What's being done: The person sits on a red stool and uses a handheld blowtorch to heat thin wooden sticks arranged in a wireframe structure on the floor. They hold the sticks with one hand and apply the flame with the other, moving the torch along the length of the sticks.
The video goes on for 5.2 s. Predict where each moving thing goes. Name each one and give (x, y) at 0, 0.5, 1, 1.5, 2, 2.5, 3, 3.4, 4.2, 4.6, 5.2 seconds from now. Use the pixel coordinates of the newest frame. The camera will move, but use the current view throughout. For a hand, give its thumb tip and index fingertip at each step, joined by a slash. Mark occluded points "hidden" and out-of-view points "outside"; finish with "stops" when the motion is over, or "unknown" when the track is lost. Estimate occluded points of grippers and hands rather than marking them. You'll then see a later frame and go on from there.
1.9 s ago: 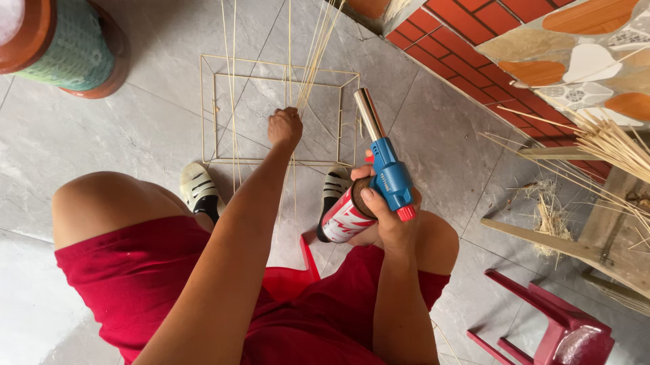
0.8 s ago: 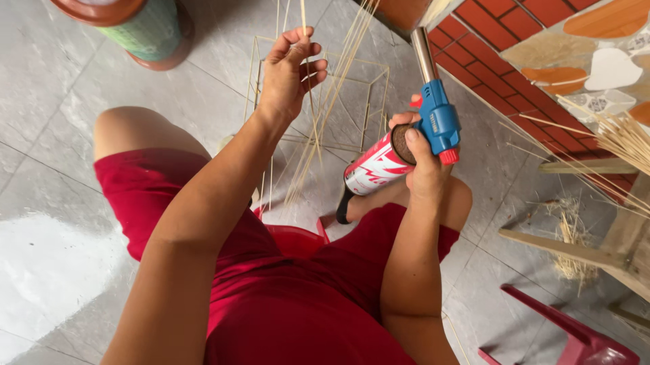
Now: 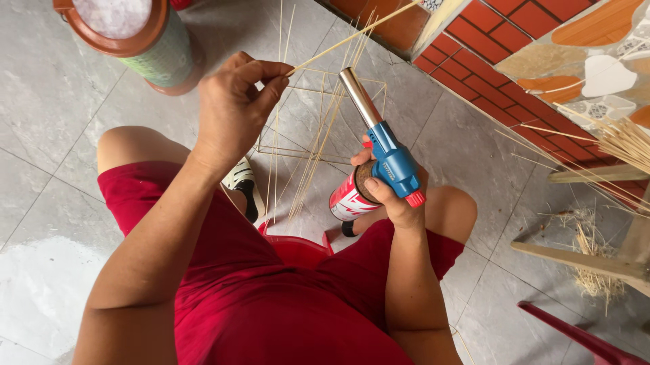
blue blowtorch with red and white gas canister: (378, 174) (373, 176) (375, 174) (384, 172) (419, 162) (438, 155) (445, 154) (396, 168) (349, 188) (367, 181) (402, 169)
long thin bamboo stick: (295, 70) (275, 80) (269, 83) (269, 92) (276, 97) (273, 103) (273, 106) (263, 100) (259, 97) (260, 100) (261, 102)
left hand: (284, 81)/(286, 68) (264, 91)/(265, 76) (256, 96)/(258, 80) (255, 104)/(256, 88) (248, 114)/(251, 101) (243, 119)/(246, 105) (243, 121)/(246, 107) (238, 116)/(241, 101) (240, 112)/(240, 97) (239, 114)/(241, 100) (240, 117)/(242, 103)
right hand: (371, 181)/(372, 141) (366, 182)/(365, 146) (370, 179)/(368, 141) (382, 175)/(382, 138) (419, 161)/(420, 121) (442, 152)/(447, 115) (450, 148)/(455, 112) (397, 170)/(395, 133) (342, 194)/(334, 156) (361, 187)/(358, 147) (401, 170)/(400, 127)

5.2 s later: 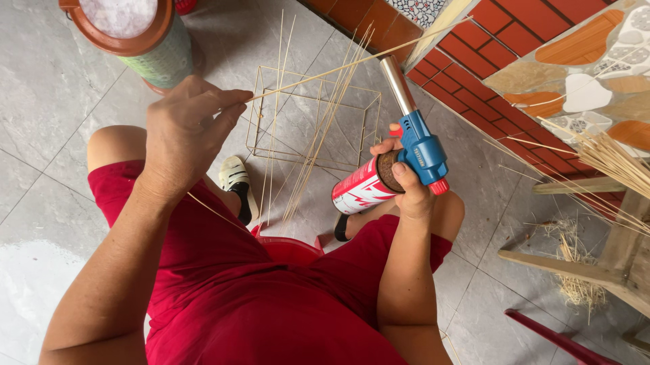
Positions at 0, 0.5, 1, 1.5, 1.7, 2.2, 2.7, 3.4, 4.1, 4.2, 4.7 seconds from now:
blue blowtorch with red and white gas canister: (398, 165) (428, 157) (437, 157) (397, 167) (380, 171) (337, 184) (372, 173) (436, 162) (412, 166) (400, 168) (356, 179)
right hand: (398, 166)/(397, 126) (431, 154)/(434, 118) (442, 153)/(445, 118) (396, 168)/(394, 127) (380, 174)/(378, 142) (330, 190)/(325, 152) (370, 175)/(368, 142) (442, 159)/(445, 122) (412, 166)/(412, 127) (401, 170)/(400, 128) (352, 182)/(347, 152)

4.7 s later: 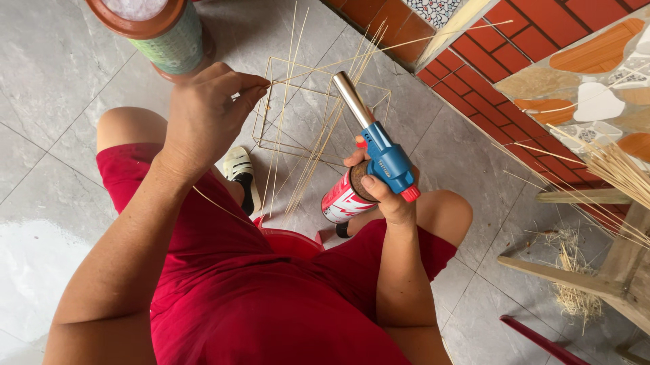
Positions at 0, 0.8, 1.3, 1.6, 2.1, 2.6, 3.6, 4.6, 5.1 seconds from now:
blue blowtorch with red and white gas canister: (371, 175) (407, 168) (454, 165) (446, 164) (391, 154) (451, 125) (357, 97) (403, 79) (362, 97)
long thin bamboo stick: (284, 80) (283, 84) (285, 87) (285, 86) (357, 118) (325, 94) (298, 6) (308, 15) (300, 15)
left hand: (266, 92)/(261, 82) (263, 95)/(260, 86) (261, 97)/(260, 90) (262, 97)/(262, 89) (345, 125)/(348, 119) (301, 110)/(306, 94) (291, 14)/(301, 13) (295, 28)/(303, 27) (290, 23)/(299, 22)
right hand: (367, 178)/(364, 148) (408, 170)/(407, 130) (462, 162)/(466, 126) (453, 162)/(457, 127) (394, 158)/(389, 111) (461, 119)/(464, 83) (350, 98)/(352, 72) (399, 78)/(406, 51) (356, 98)/(357, 74)

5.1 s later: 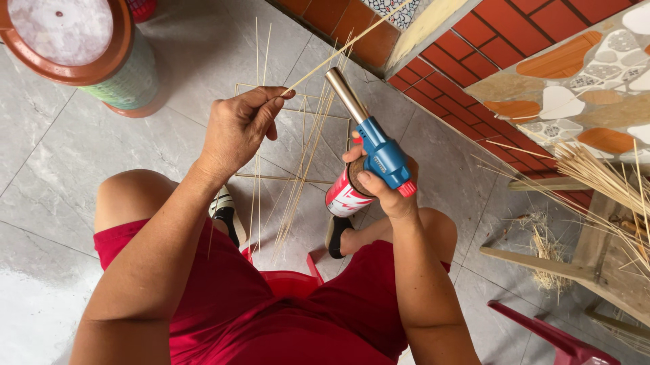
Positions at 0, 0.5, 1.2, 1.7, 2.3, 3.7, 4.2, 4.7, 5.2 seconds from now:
blue blowtorch with red and white gas canister: (369, 170) (412, 150) (390, 162) (373, 167) (384, 163) (360, 170) (393, 161) (380, 169) (369, 171)
long thin bamboo stick: (291, 88) (293, 89) (292, 91) (289, 90) (288, 89) (281, 89) (279, 91) (284, 72) (300, 78)
left hand: (282, 100)/(290, 94) (280, 104)/(288, 97) (281, 104)/(287, 98) (279, 102)/(284, 95) (279, 102)/(285, 94) (272, 99)/(279, 102) (263, 96)/(278, 101) (285, 82)/(292, 71) (293, 90)/(296, 80)
right hand: (364, 174)/(359, 144) (412, 152)/(414, 111) (386, 162)/(385, 124) (369, 168)/(367, 135) (381, 163)/(381, 136) (352, 172)/(350, 145) (391, 163)/(388, 126) (376, 169)/(376, 141) (365, 174)/(360, 145)

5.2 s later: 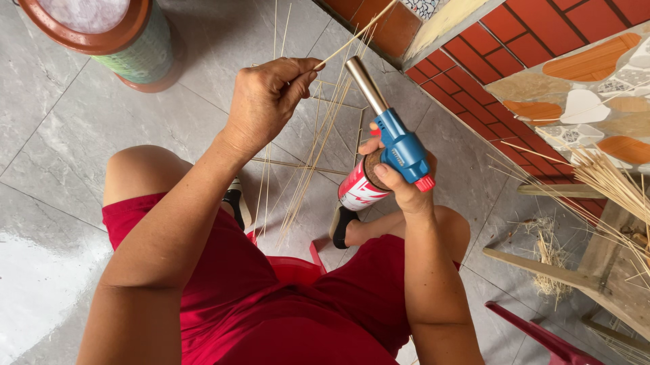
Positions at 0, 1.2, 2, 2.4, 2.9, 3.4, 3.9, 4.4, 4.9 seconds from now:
blue blowtorch with red and white gas canister: (385, 164) (446, 144) (438, 151) (410, 147) (445, 122) (385, 162) (381, 161) (407, 150) (404, 153)
long thin bamboo stick: (322, 63) (322, 74) (316, 75) (342, 90) (351, 110) (301, 66) (305, 66) (307, 69) (312, 68)
left hand: (313, 75)/(317, 65) (308, 84)/(308, 77) (305, 85)/(305, 79) (329, 96)/(331, 96) (318, 125)/(328, 121) (285, 80)/(291, 68) stops
right hand: (380, 166)/(377, 137) (448, 144)/(452, 104) (440, 150)/(441, 111) (412, 149)/(408, 104) (455, 118)/(458, 77) (383, 166)/(379, 123) (378, 162)/(376, 124) (407, 150)/(406, 109) (402, 154)/(400, 113)

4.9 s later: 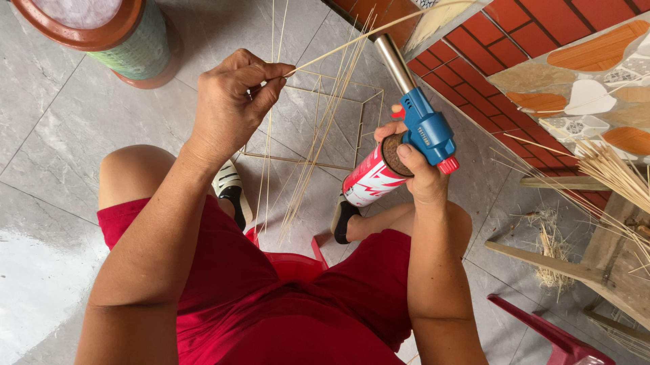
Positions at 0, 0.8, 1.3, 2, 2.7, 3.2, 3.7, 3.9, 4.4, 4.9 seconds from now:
blue blowtorch with red and white gas canister: (405, 149) (382, 159) (371, 163) (413, 144) (435, 136) (437, 133) (403, 146) (414, 145) (431, 164) (430, 143)
long thin bamboo stick: (310, 63) (319, 49) (316, 53) (329, 52) (330, 54) (328, 56) (312, 43) (304, 14) (336, 88) (327, 53)
left hand: (284, 79)/(289, 67) (286, 80)/(286, 60) (286, 82)/(289, 66) (286, 86)/(290, 72) (287, 88)/(290, 73) (285, 90)/(288, 78) (285, 77)/(299, 60) (267, 55)/(282, 28) (385, 94)/(387, 86) (310, 68)/(317, 64)
right hand: (403, 150)/(401, 107) (379, 162)/(374, 121) (369, 168)/(365, 137) (413, 144)/(409, 105) (440, 132)/(439, 93) (442, 126)/(441, 90) (404, 148)/(399, 104) (417, 144)/(413, 104) (439, 177)/(432, 115) (437, 146)/(437, 99)

